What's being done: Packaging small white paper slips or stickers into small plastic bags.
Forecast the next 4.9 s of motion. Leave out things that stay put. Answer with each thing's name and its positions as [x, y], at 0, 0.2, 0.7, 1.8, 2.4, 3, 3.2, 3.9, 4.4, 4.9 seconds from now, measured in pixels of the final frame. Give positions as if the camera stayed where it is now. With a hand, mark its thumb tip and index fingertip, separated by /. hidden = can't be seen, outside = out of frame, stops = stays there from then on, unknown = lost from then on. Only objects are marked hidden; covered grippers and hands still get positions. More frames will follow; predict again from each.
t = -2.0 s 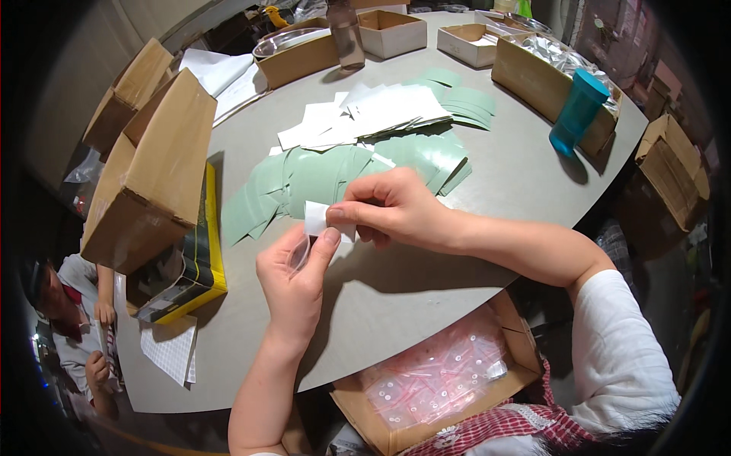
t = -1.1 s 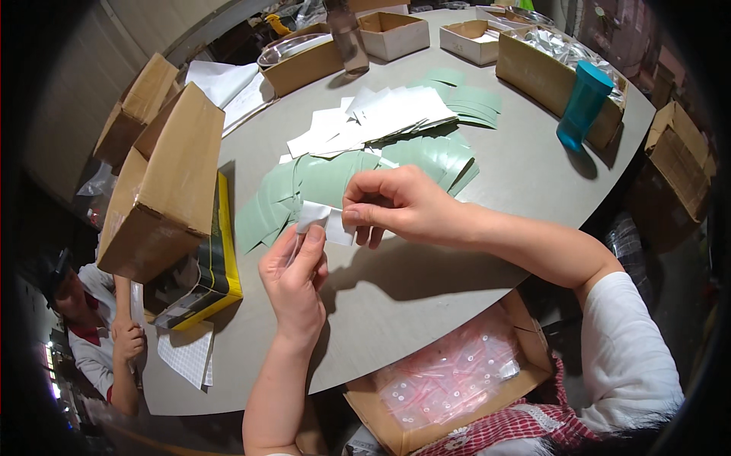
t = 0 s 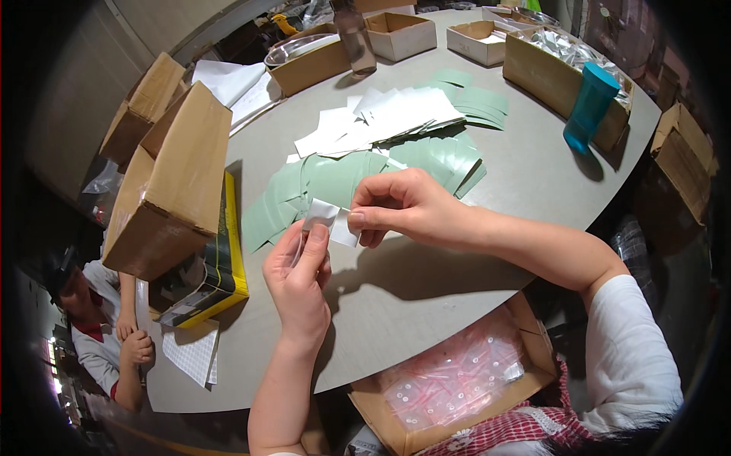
folded white paper slip: [332, 222] [333, 227] [338, 230] [356, 235] [365, 222] [368, 231] [371, 228] [369, 199] [352, 257] [354, 263]
small clear plastic bag: [299, 247] [299, 253] [314, 246] [331, 234] [342, 234] [350, 235] [350, 232] [344, 241] [354, 268] [354, 268]
left hand: [319, 224]/[327, 225] [322, 229]/[329, 228] [342, 225]/[347, 219] [358, 231]/[367, 230] [352, 219]/[372, 224] [365, 226]/[372, 230] [366, 228]/[368, 226] [374, 240]/[363, 245] [400, 265]/[381, 273] [390, 267]/[390, 270]
right hand: [356, 218]/[359, 226] [354, 226]/[360, 233] [360, 224]/[369, 234] [371, 233]/[355, 224] [376, 210]/[367, 209] [373, 216]/[363, 213] [371, 214]/[364, 214] [392, 194]/[366, 182] [373, 241]/[357, 242] [382, 268]/[360, 270]

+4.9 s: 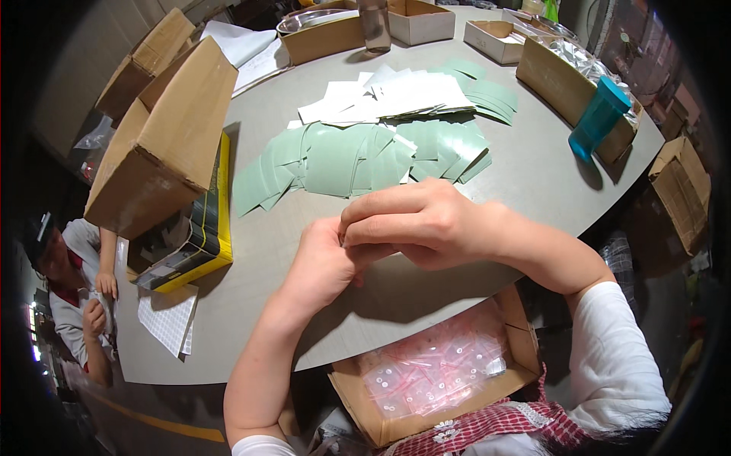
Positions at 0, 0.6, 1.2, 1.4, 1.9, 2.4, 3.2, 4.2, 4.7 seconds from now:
folded white paper slip: [355, 231] [354, 238] [347, 256] [341, 230] [354, 230] [359, 240] [346, 243] [395, 260] [498, 322]
small clear plastic bag: [352, 239] [353, 239] [346, 257] [340, 230] [354, 224] [360, 236] [345, 239] [396, 254] [501, 317]
left hand: [389, 242]/[387, 246] [385, 245]/[383, 244] [382, 264]/[379, 227] [380, 244]/[368, 207] [344, 201]/[342, 196] [344, 207]/[342, 212] [330, 206]/[331, 215] [341, 197]/[353, 197] [422, 263]/[423, 264]
right hand: [382, 241]/[361, 239] [383, 233]/[362, 232] [374, 254]/[352, 242] [368, 226]/[359, 214] [373, 214]/[359, 182] [361, 216]/[362, 204] [344, 222]/[353, 206] [393, 245]/[398, 249] [515, 306]/[493, 296]

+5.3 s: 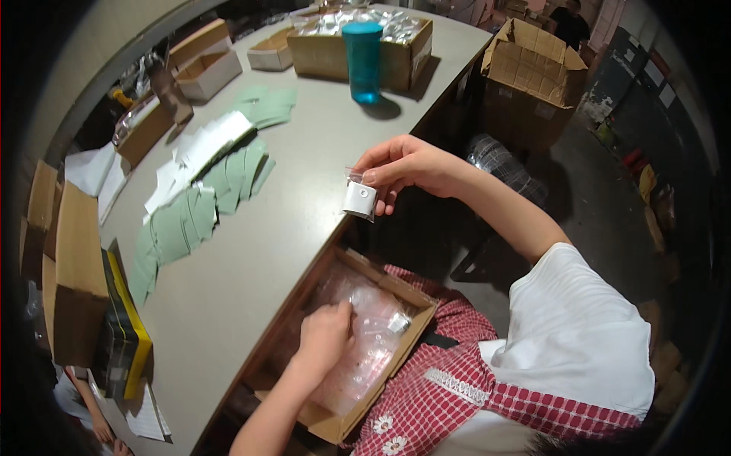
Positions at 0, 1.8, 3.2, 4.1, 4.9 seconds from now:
left hand: [348, 328]/[344, 311] [281, 354]/[285, 343] [174, 262]/[179, 271] [197, 265]/[189, 270] [198, 276]/[188, 279]
right hand: [365, 178]/[352, 182] [312, 333]/[301, 325] [201, 273]/[188, 265] [202, 253]/[177, 252] [230, 286]/[190, 296]

